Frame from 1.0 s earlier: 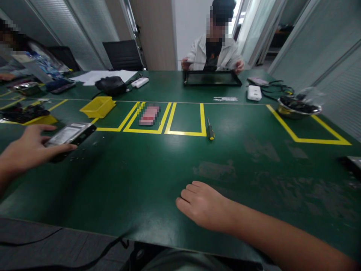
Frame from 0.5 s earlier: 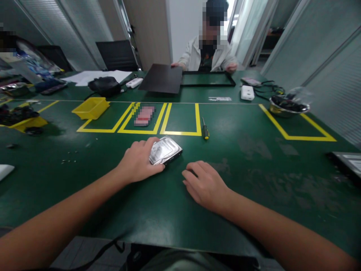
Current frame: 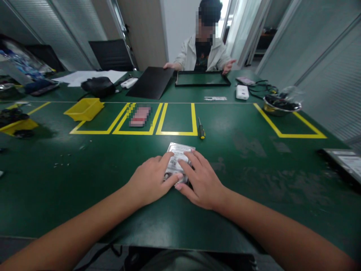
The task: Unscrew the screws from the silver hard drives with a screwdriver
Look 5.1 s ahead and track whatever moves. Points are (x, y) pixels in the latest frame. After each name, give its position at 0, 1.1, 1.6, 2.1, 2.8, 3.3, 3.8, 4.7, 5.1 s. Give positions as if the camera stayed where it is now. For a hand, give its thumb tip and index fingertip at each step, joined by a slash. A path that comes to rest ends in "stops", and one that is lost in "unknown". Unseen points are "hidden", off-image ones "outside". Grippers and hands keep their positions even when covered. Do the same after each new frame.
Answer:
silver hard drive: (179, 163) (180, 170) stops
left hand: (179, 173)/(176, 157) (97, 140)/(88, 141) (99, 139)/(93, 143) unknown
right hand: (176, 188)/(179, 162) (176, 193)/(171, 170) unknown

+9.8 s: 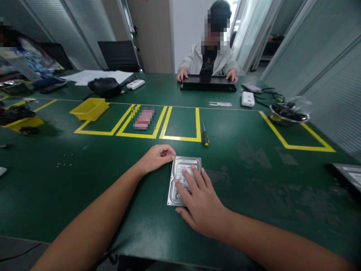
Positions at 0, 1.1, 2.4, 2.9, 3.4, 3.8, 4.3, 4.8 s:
black and yellow screwdriver: (205, 138) (205, 137) (177, 130) (174, 134) (174, 134) (175, 136) (174, 137) (173, 139)
left hand: (176, 157)/(175, 157) (175, 158)/(175, 158) (175, 157)/(174, 158) (174, 157)/(173, 157) (174, 156)/(173, 157) (174, 157)/(174, 157) (178, 165)/(175, 159) (178, 165)/(175, 159)
right hand: (177, 209)/(175, 182) (202, 143)/(206, 137) (173, 121)/(172, 120) (169, 127)/(169, 126) (170, 130)/(169, 127) (173, 131)/(169, 126) (174, 134)/(167, 129) (171, 136)/(166, 135)

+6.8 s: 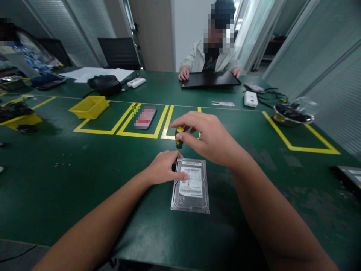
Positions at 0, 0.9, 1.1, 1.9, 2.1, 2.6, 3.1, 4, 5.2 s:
left hand: (190, 178)/(182, 162) (189, 179)/(181, 163) (187, 173)/(181, 161) (178, 158)/(177, 160) stops

